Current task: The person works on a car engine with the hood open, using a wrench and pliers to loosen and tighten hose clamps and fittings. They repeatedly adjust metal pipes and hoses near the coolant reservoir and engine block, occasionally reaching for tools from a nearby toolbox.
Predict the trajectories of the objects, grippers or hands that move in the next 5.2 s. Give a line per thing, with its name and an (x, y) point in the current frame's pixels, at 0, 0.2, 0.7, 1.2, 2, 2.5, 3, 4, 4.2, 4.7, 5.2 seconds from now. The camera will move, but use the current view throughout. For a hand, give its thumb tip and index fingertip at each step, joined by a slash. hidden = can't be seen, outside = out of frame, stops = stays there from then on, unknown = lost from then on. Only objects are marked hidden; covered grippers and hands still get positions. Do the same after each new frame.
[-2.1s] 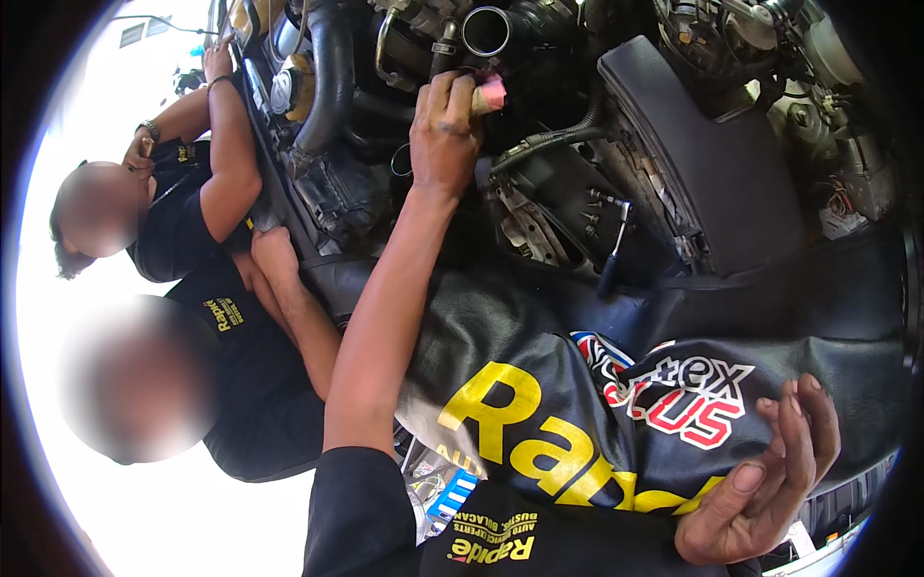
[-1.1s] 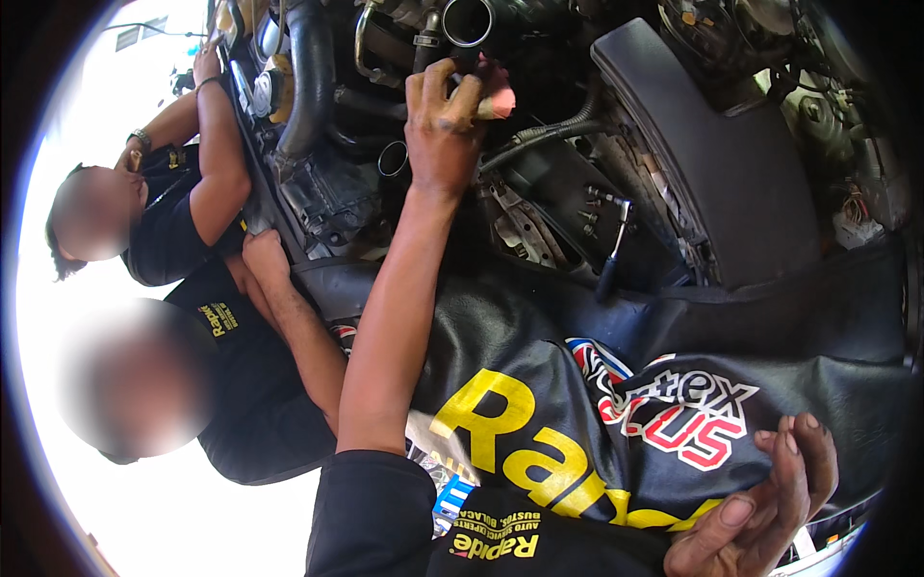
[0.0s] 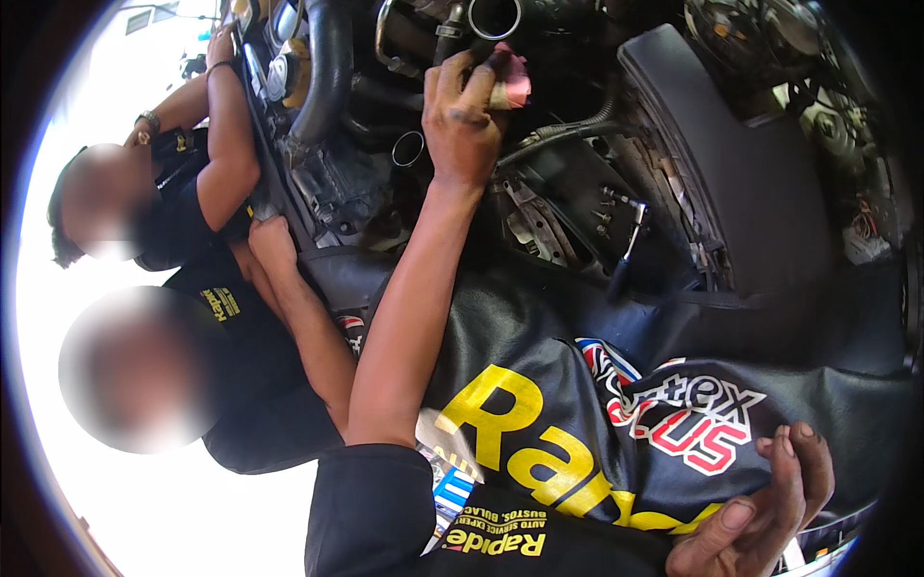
pink stained rag: (510, 84) (507, 80) (504, 56) (495, 56) (511, 58) (511, 54) (502, 61) (507, 54) stops
left hand: (499, 91)/(501, 58) (529, 89)/(507, 61) (499, 79)/(491, 65) (492, 84)/(493, 70) (504, 77)/(503, 64) (508, 74)/(505, 66) (501, 78)/(493, 70) (500, 80)/(486, 60) (503, 71)/(489, 58) stops
right hand: (755, 498)/(787, 433) (757, 493)/(788, 430) (756, 474)/(784, 418) (755, 479)/(787, 419) (742, 490)/(777, 427) (746, 477)/(781, 420) (746, 487)/(778, 426) (735, 482)/(773, 423) (738, 478)/(773, 422) (732, 474)/(768, 418) (739, 480)/(774, 420)

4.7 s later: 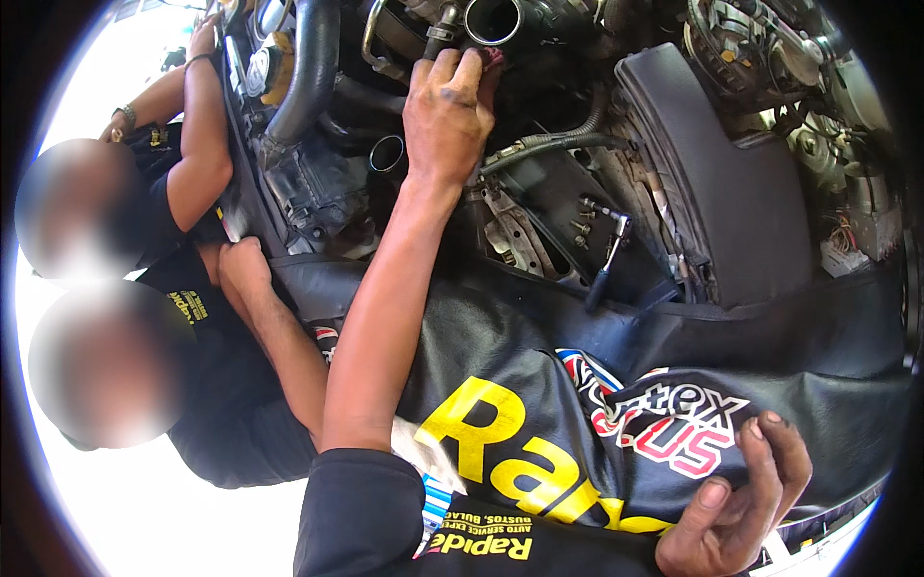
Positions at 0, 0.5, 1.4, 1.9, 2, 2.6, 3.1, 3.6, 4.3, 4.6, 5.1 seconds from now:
pink stained rag: (491, 61) (492, 59) (489, 80) (482, 93) (444, 193) outside outside (384, 513) (458, 555) (480, 555) hidden
left hand: (486, 77)/(479, 69) (483, 76)/(480, 65) (481, 86)/(475, 75) (483, 99)/(476, 101) (473, 102)/(465, 113) outside/(698, 568) outside (408, 527)/(390, 511) (455, 564)/(454, 561) (480, 571)/(486, 564) (405, 570)/(401, 560)
right hand: (724, 475)/(755, 421) (732, 480)/(761, 423) (723, 461)/(750, 413) (723, 459)/(745, 414) (722, 460)/(751, 408) outside outside (543, 550)/(512, 563) (575, 425)/(603, 378) (512, 414)/(530, 365) (468, 538)/(467, 531)

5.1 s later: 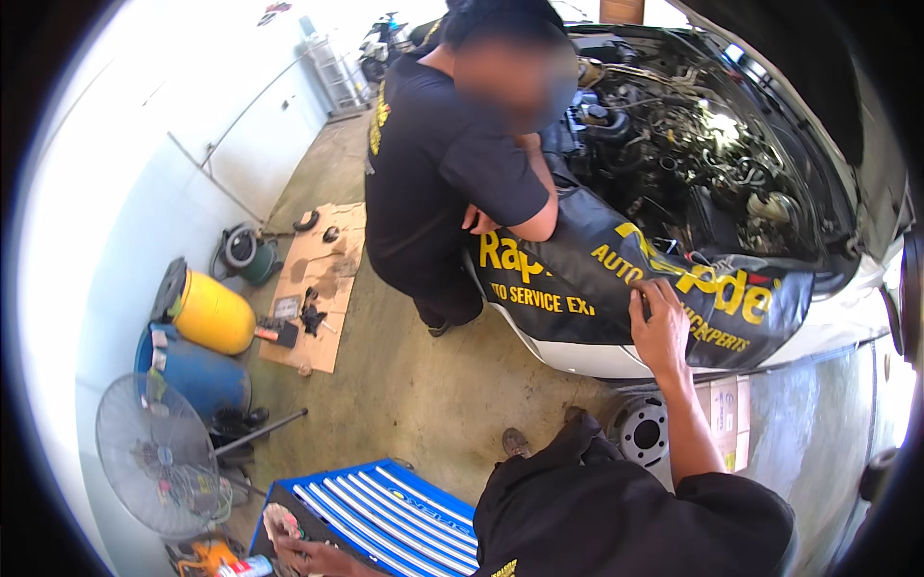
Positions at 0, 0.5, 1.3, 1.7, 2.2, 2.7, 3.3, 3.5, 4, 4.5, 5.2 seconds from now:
caged work lamp: (715, 120) (715, 120) (715, 120) (715, 120) (716, 118) (698, 94) (730, 45) (738, 31) (730, 20) (714, 29) (641, 96)
left hand: (276, 540)/(270, 525) (471, 385)/(481, 375) (653, 229)/(661, 223) (683, 150)/(680, 152) (659, 181)/(658, 182) (662, 184)/(659, 186) (662, 184)/(660, 188) (664, 185)/(661, 190) (665, 189)/(663, 193) (671, 166)/(668, 167) (572, 170)/(564, 169)
right hand: (639, 293)/(638, 287) (687, 349)/(686, 339) (738, 251)/(738, 243) (765, 130)/(766, 128) (750, 134)/(747, 132) (730, 101)/(726, 100) (768, 57)/(767, 60) (779, 53)/(777, 56) (761, 37)/(756, 36) (754, 59)/(748, 56) (689, 114)/(679, 116)

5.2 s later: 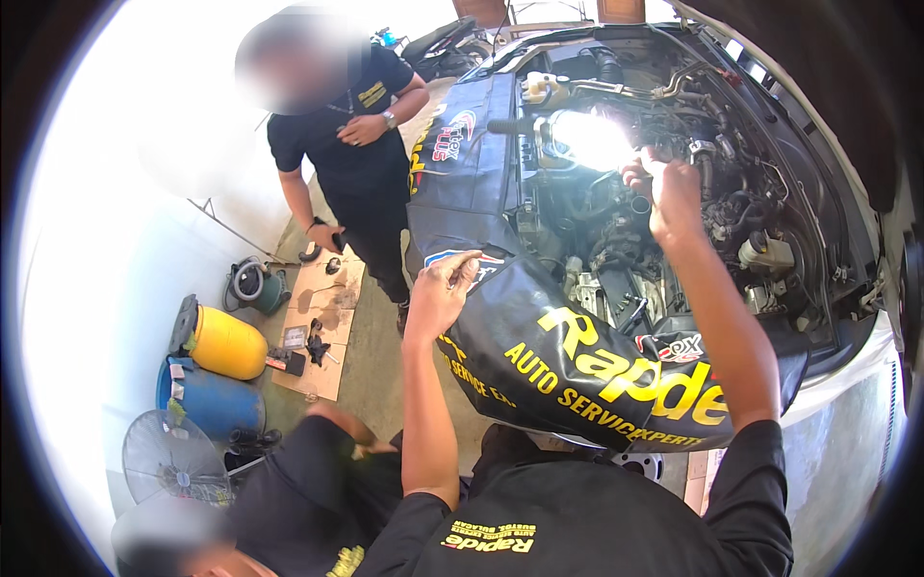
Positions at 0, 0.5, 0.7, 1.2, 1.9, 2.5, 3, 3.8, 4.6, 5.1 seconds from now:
caged work lamp: (580, 138) (519, 195) (494, 215) (448, 151) (479, 108) (477, 103) (469, 104) stops
bent twin metal pipe assembly: (632, 92) (632, 92) (632, 92) (632, 92) (632, 92) (632, 92) (632, 92) (637, 106) (629, 118) (622, 119)
left hand: (478, 260)/(477, 253) (449, 202)/(431, 163) (448, 212)/(454, 180) (401, 160)/(402, 146) (448, 122)/(448, 113) (442, 117)/(455, 98) (520, 34)/(528, 32) (581, 103)/(578, 96) (589, 94)/(594, 95) (592, 96)/(595, 97)
right hand: (650, 152)/(636, 156) (579, 217)/(565, 223) (543, 228)/(532, 237) (523, 256)/(531, 250) (540, 289)/(546, 285) (542, 286)/(547, 285) (591, 143)/(599, 144) (661, 103)/(661, 118) (655, 125)/(648, 129) (641, 121)/(641, 133)

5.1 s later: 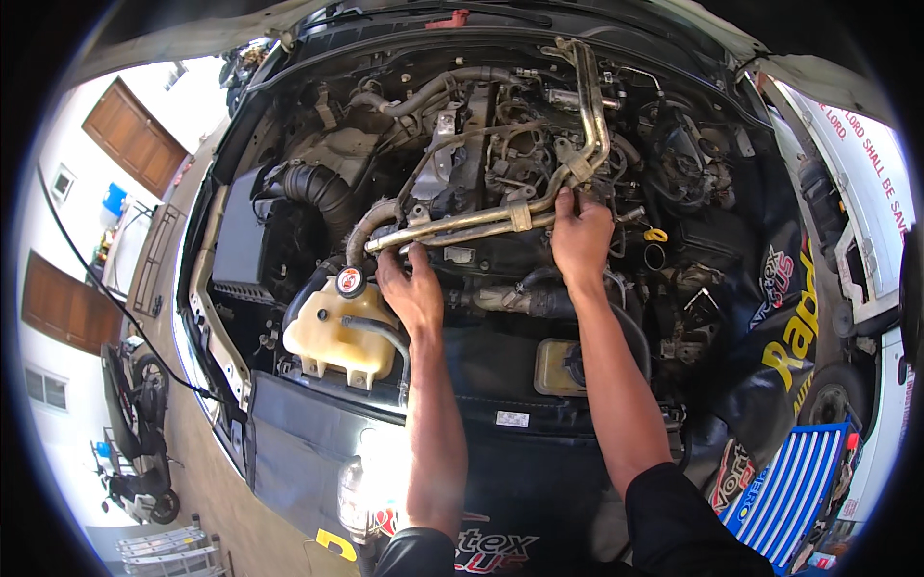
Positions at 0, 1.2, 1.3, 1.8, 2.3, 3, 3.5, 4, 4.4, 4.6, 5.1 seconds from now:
bent twin metal pipe assembly: (520, 216) (544, 246) (549, 247) (540, 250) (537, 252) (545, 250) (563, 243) (539, 254) stops
dark rubber coolant hose: (326, 268) (326, 268) (326, 268) (326, 268) (326, 268) (326, 268) (379, 237) (378, 236) (381, 232) stops
left hand: (413, 245)/(395, 241) (439, 248)/(420, 239) (440, 248)/(422, 238) (429, 249)/(419, 239) (425, 247)/(413, 240) (381, 232)/(381, 230) (387, 253)/(394, 217) stops
right hand: (565, 189)/(565, 202) (581, 234)/(584, 242) (583, 235)/(586, 242) (580, 239)/(587, 244) (579, 243)/(589, 243) (584, 239)/(588, 231) (466, 226)/(464, 209) (412, 241)/(415, 234) (417, 242)/(419, 231) (419, 238)/(421, 229) (417, 234)/(420, 229)

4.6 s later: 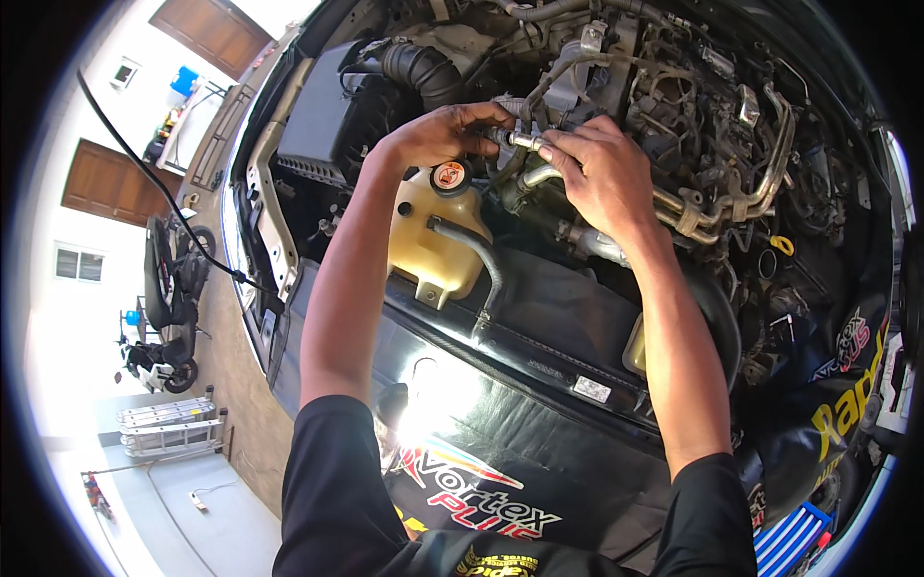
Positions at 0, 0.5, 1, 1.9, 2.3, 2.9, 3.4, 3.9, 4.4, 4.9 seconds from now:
bent twin metal pipe assembly: (687, 218) (686, 216) (686, 215) (689, 216) (688, 217) (708, 207) (730, 215) (731, 210) (748, 182) (742, 180)
dark rubber coolant hose: (495, 134) (495, 133) (495, 131) (508, 132) (504, 129) (501, 134) (515, 132) stops
left hand: (500, 154)/(516, 127) (503, 152)/(515, 127) (505, 151)/(512, 131) (515, 148)/(522, 132) (506, 143)/(511, 121) (502, 146)/(513, 127) (514, 145)/(517, 128) (505, 137)/(512, 134) (506, 137)/(514, 129) (516, 136)/(515, 129)
right hand: (549, 150)/(550, 141) (545, 145)/(548, 140) (544, 147)/(548, 141) (545, 151)/(554, 146) (760, 157)/(788, 181) (776, 134)/(798, 136) (774, 135)/(801, 132) (739, 165)/(761, 155) (759, 128)/(770, 119) (748, 132)/(760, 126)

